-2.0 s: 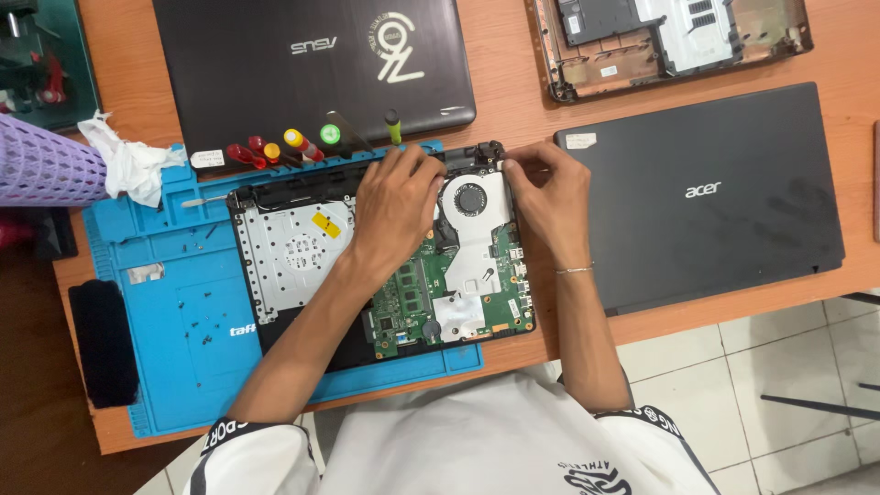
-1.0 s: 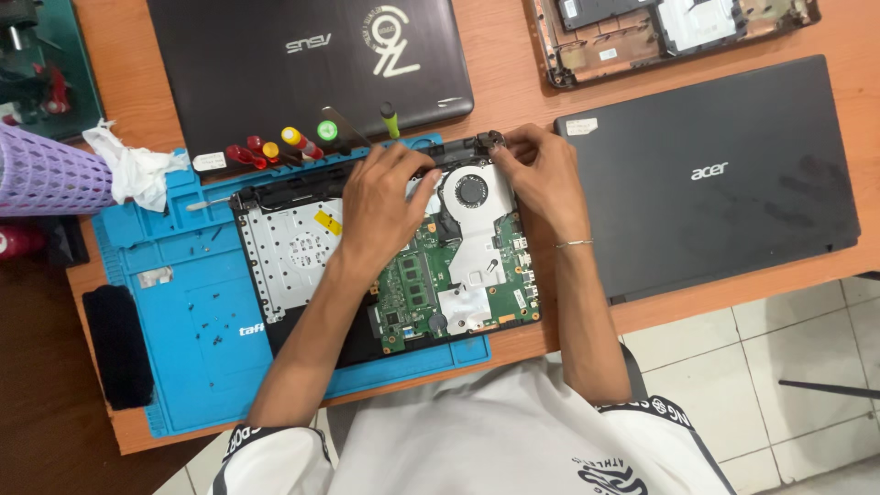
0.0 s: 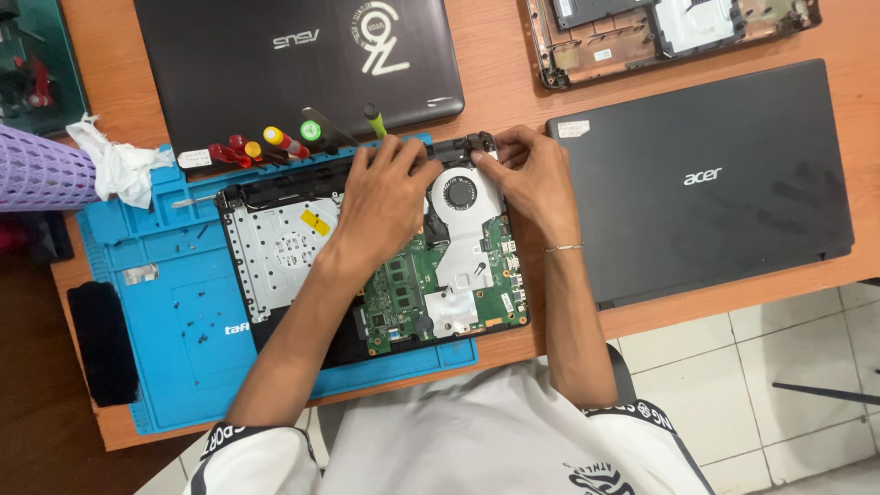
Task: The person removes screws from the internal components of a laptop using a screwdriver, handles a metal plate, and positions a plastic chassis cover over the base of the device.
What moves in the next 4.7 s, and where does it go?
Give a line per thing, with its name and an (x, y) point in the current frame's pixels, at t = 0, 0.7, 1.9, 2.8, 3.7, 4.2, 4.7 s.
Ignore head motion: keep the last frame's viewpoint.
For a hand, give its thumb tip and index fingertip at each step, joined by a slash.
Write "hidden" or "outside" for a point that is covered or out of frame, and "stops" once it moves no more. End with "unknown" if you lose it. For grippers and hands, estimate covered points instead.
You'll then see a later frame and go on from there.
left hand: (416, 186)/(432, 172) (419, 175)/(445, 153) (432, 186)/(453, 160) (422, 214)/(437, 177) (422, 230)/(423, 192) (420, 231)/(422, 192) (414, 229)/(415, 189)

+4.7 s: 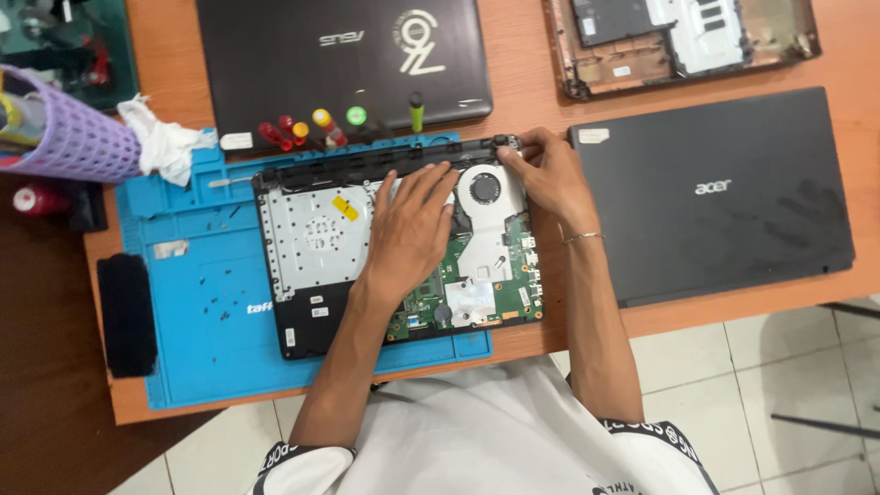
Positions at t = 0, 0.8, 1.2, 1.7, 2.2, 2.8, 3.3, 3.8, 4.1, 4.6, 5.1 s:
lime-green screwdriver with black cap: (417, 113) (417, 113) (417, 113) (417, 113) (417, 113) hidden hidden (327, 183) (208, 286) (155, 358) (169, 330)
left hand: (447, 212)/(452, 175) (265, 227)/(238, 208) (256, 198)/(236, 190) (252, 188)/(234, 190) (358, 153)/(337, 152) (429, 109)/(423, 91) (408, 103)/(419, 92) (303, 196)/(288, 178) (162, 315)/(136, 310) (104, 388)/(109, 375) (122, 352)/(128, 343)
right hand: (501, 153)/(518, 147) (497, 150)/(516, 139) (501, 152)/(518, 139) (488, 151)/(504, 129) (438, 149)/(448, 141) (445, 156)/(448, 121) (444, 160)/(446, 127) (372, 205)/(366, 184) (271, 291)/(273, 280) (239, 331)/(227, 310) (241, 323)/(219, 299)

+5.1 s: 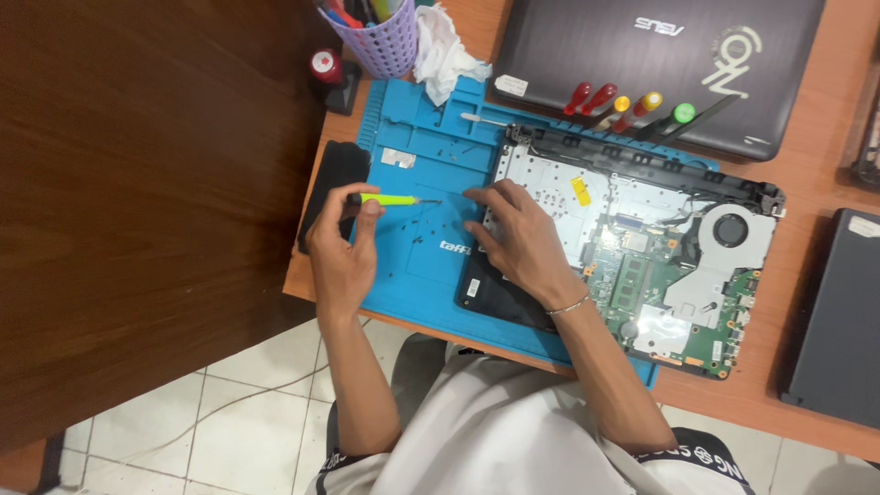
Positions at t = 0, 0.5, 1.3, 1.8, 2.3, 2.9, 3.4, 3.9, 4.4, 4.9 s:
lime-green screwdriver with black cap: (386, 199) (415, 206) (485, 118) (511, 95) (509, 94) (504, 96) hidden hidden hidden hidden
left hand: (377, 197)/(375, 191) (409, 200)/(405, 191) (505, 95)/(491, 92) (540, 66)/(524, 59) (539, 59)/(522, 56) (530, 73)/(514, 69) (519, 95)/(532, 81) (528, 98)/(518, 91) (521, 100)/(542, 76) (536, 103)/(527, 82)
right hand: (469, 229)/(469, 197) (483, 222)/(487, 208) (531, 173)/(539, 129) (525, 173)/(524, 141) stops

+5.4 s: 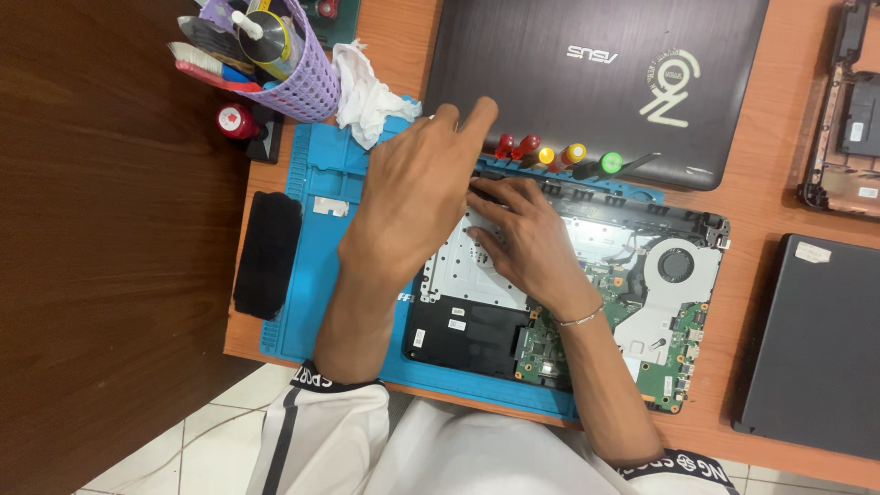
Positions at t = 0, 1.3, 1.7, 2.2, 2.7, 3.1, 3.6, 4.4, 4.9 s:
left hand: (455, 160)/(475, 113) (473, 152)/(464, 107) (465, 142)/(460, 108) (450, 169)/(472, 131) (454, 149)/(463, 110) (459, 163)/(474, 116) (456, 152)/(467, 116) (436, 159)/(445, 128) (456, 147)/(463, 110)

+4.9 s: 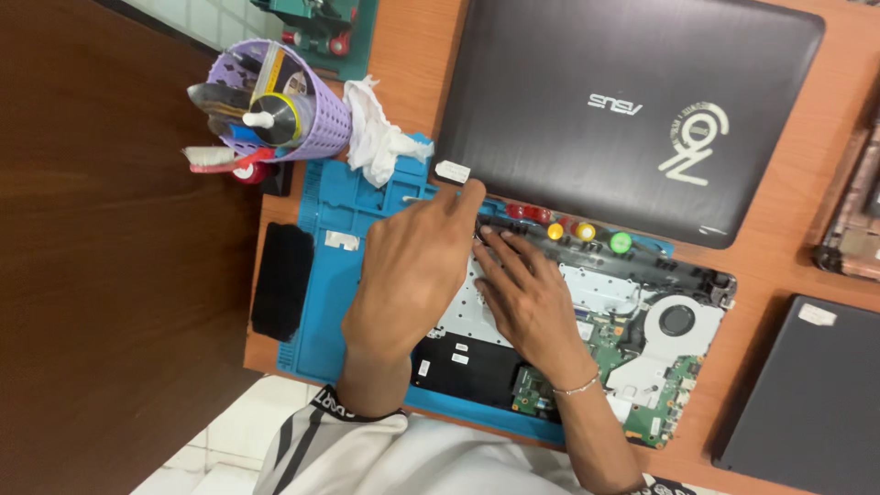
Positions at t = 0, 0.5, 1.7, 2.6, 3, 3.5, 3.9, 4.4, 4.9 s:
left hand: (460, 228)/(467, 192) (457, 225)/(466, 200) (469, 221)/(460, 212) (453, 241)/(454, 238) (460, 237)/(456, 233) (460, 238)/(459, 234) (450, 250)/(458, 240) (452, 242)/(448, 244) (451, 244)/(449, 240)
right hand: (478, 285)/(474, 242) (479, 286)/(475, 243) (485, 297)/(482, 259) (484, 302)/(477, 263) (481, 298)/(477, 269) (482, 297)/(479, 265) stops

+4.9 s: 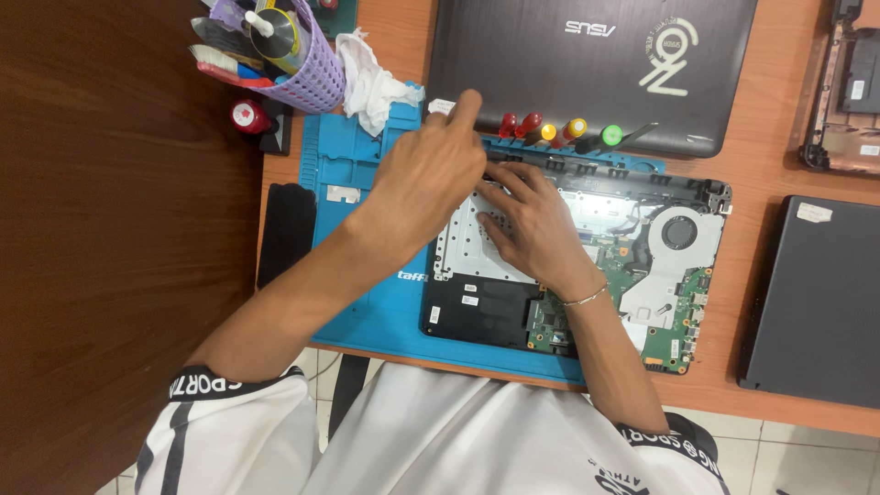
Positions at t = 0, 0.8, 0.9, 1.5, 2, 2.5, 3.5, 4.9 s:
lime-green screwdriver with black cap: hidden hidden hidden hidden (295, 156) (287, 265) (332, 292) (749, 216)
left hand: (446, 161)/(443, 156) (447, 172)/(452, 163) (446, 174)/(450, 165) (451, 161)/(450, 156) (327, 138)/(290, 137) (294, 266)/(292, 265) (339, 292)/(342, 283) (744, 224)/(749, 198)
right hand: (484, 220)/(477, 181) (484, 221)/(479, 185) (484, 221)/(479, 185) (486, 223)/(474, 182) (360, 321)/(335, 331) (392, 288)/(385, 276) (412, 271)/(418, 266) (764, 231)/(780, 218)

